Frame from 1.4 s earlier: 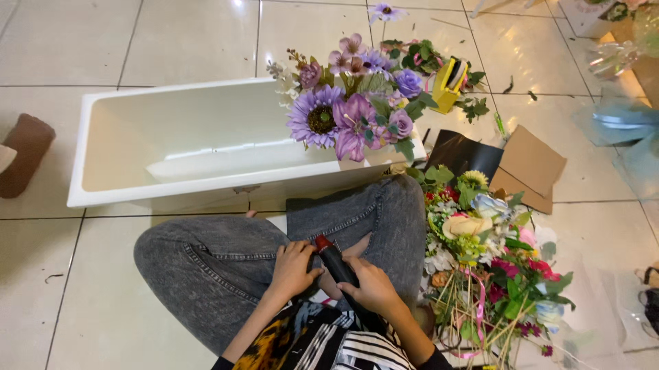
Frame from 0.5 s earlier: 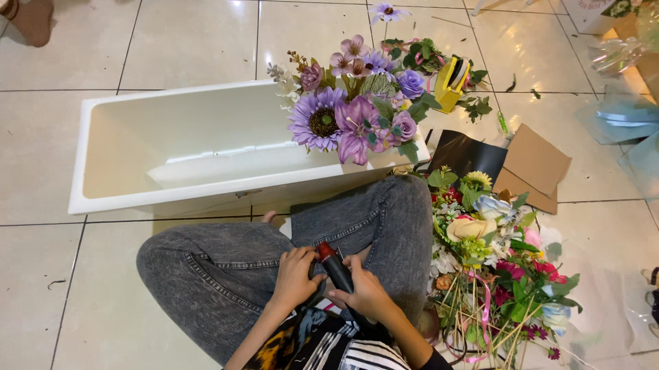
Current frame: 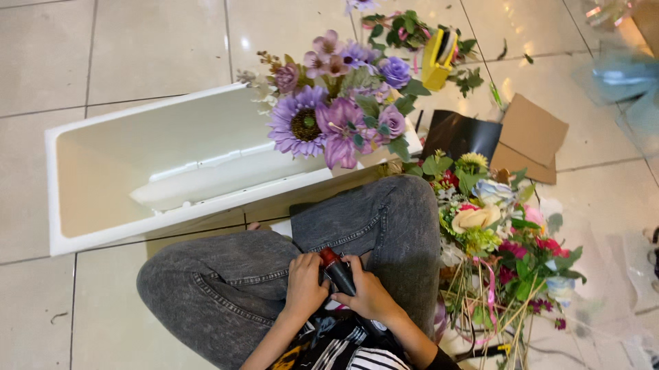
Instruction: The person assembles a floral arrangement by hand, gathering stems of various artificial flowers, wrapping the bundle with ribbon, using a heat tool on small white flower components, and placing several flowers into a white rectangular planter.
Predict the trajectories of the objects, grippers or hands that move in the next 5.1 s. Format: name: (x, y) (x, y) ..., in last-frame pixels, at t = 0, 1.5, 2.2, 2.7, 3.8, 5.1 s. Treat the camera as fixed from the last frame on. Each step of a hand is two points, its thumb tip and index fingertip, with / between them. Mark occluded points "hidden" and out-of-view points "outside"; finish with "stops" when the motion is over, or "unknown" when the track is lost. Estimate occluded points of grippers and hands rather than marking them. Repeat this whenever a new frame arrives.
black heat gun with red nozzle: (343, 280) (354, 301) stops
white blossom sprig with brown leaves: hidden (499, 233) (499, 233) (499, 233) (526, 249) (371, 199)
bunch of mixed cream, blue and green flowers: (482, 221) (549, 259) (568, 318) stops
left hand: (325, 282)/(323, 266) (321, 293)/(311, 272) (325, 293)/(319, 272) (332, 290)/(328, 272) (327, 285)/(328, 267) (328, 231)/(326, 209)
right hand: (332, 298)/(342, 264) (517, 301)/(518, 290) (529, 340)/(544, 369) (449, 254)/(470, 238) (522, 265)/(526, 261) (342, 208)/(334, 211)

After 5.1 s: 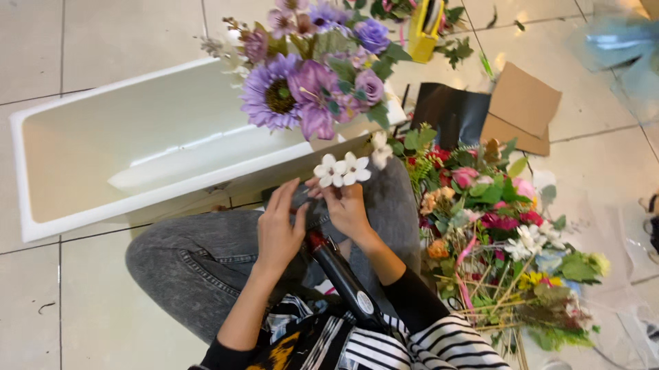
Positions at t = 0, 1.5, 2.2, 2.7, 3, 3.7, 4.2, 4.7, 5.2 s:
black heat gun with red nozzle: (345, 280) (345, 280) (345, 280) (338, 271) (341, 275) (413, 230) (430, 237) (387, 252) (377, 275)
white blossom sprig with brown leaves: (348, 170) (348, 178) (344, 191) (288, 165) (318, 191) (333, 216) (339, 207) (321, 199) (336, 203)
left hand: (304, 204)/(300, 182) (292, 192)/(296, 192) (289, 196)/(296, 194) (265, 181)/(271, 189) (269, 190)/(271, 185) (297, 211)/(306, 194) (340, 210)/(337, 198) (317, 197)/(316, 187) (328, 206)/(334, 198)
right hand: (317, 179)/(310, 184) (308, 192)/(345, 142) (388, 174)/(379, 175) (302, 252)/(304, 226) (328, 285)/(323, 240) (393, 243)/(414, 220) (428, 261)/(415, 244) (407, 309)/(389, 236) (388, 328)/(378, 257)

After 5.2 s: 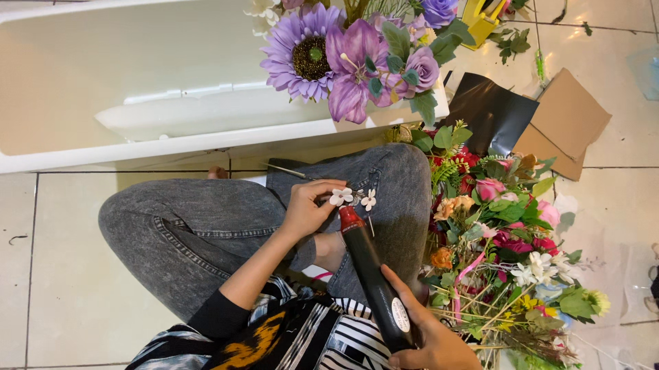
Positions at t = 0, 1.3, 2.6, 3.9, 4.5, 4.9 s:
black heat gun with red nozzle: (375, 277) (367, 280) (400, 255) (383, 264) (379, 264) (358, 279)
white blossom sprig with brown leaves: (348, 195) (347, 195) (342, 186) (343, 187) (336, 184) (337, 184)
left hand: (339, 197)/(347, 190) (328, 176)/(340, 183) (307, 186)/(303, 174) (334, 207)/(329, 203) (325, 191)/(322, 193) (317, 178)/(325, 190)
right hand: (383, 354)/(384, 268) (373, 360)/(376, 268) (394, 340)/(418, 248) (382, 345)/(400, 256) (382, 347)/(392, 256) (366, 346)/(363, 265)

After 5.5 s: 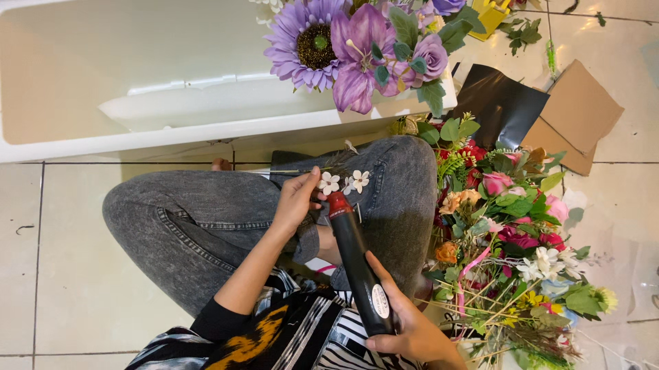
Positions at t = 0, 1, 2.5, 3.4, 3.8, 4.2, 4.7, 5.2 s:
black heat gun with red nozzle: (360, 267) (404, 243) (406, 246) (387, 258) (370, 262) (371, 263) (417, 236) (332, 258)
white blossom sprig with brown leaves: (340, 176) (338, 178) (345, 174) (352, 167) (356, 167) (355, 167) (343, 170) (287, 196)
left hand: (317, 170)/(325, 186) (329, 193)/(324, 195) (334, 178)/(326, 182) (343, 167)/(338, 164) (340, 161)/(344, 164) (336, 159)/(343, 164) (310, 159)/(324, 166) (264, 173)/(284, 178)
right hand: (363, 339)/(366, 256) (393, 322)/(420, 234) (399, 330)/(423, 240) (385, 339)/(395, 247) (367, 325)/(378, 248) (367, 336)/(379, 251) (387, 300)/(423, 231) (336, 284)/(332, 240)

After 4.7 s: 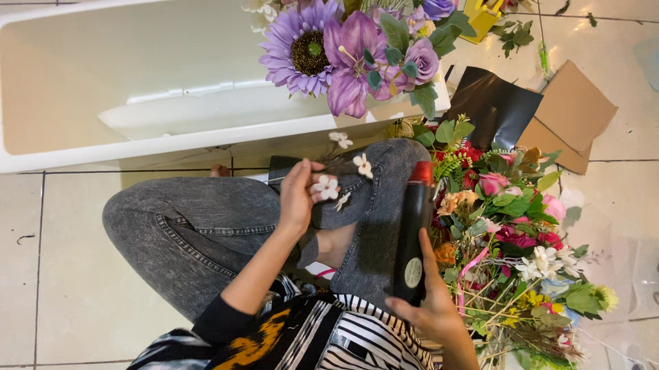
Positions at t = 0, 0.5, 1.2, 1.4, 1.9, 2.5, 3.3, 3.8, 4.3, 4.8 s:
black heat gun with red nozzle: (414, 236) (334, 258) (322, 234) stops
white blossom sprig with brown leaves: (340, 173) (282, 200) (407, 168) (413, 136) (367, 107) (352, 116) (312, 129) outside (224, 49) (249, 47)
left hand: (307, 162)/(322, 169) (262, 177)/(282, 181) (317, 200)/(318, 174) (334, 203)/(341, 185) (320, 178)/(329, 173) (313, 167)/(316, 165) (293, 164)/(289, 177) (135, 47)/(137, 53) (255, 73)/(252, 73) (262, 69)/(262, 67)
right hand: (386, 300)/(420, 231) (336, 286)/(330, 242) (350, 169)/(344, 165) (346, 177)/(341, 172) (333, 173)/(337, 163) (311, 154)/(320, 156) (296, 163)/(297, 156) (347, 171)/(344, 158) (379, 176)/(379, 166) (377, 172)/(375, 165)

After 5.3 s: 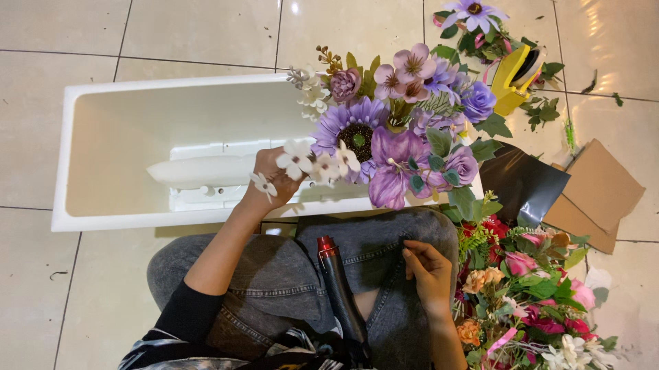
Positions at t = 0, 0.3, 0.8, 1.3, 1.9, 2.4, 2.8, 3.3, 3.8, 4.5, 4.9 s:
left hand: (312, 165)/(305, 171) (301, 164)/(295, 168) (301, 170)/(296, 175) (308, 162)/(307, 168) (310, 166)/(302, 171) (245, 182)/(241, 167) (347, 311)/(346, 297) (353, 308)/(356, 301) stops
right hand: (406, 251)/(404, 244) (405, 251)/(403, 245) (404, 252)/(403, 245) (403, 253)/(401, 247) (402, 253)/(403, 245) (395, 266)/(396, 258) (390, 323)/(391, 313) (479, 356)/(478, 358) (487, 335)/(503, 335) (514, 293)/(518, 293) (505, 282)/(515, 284)

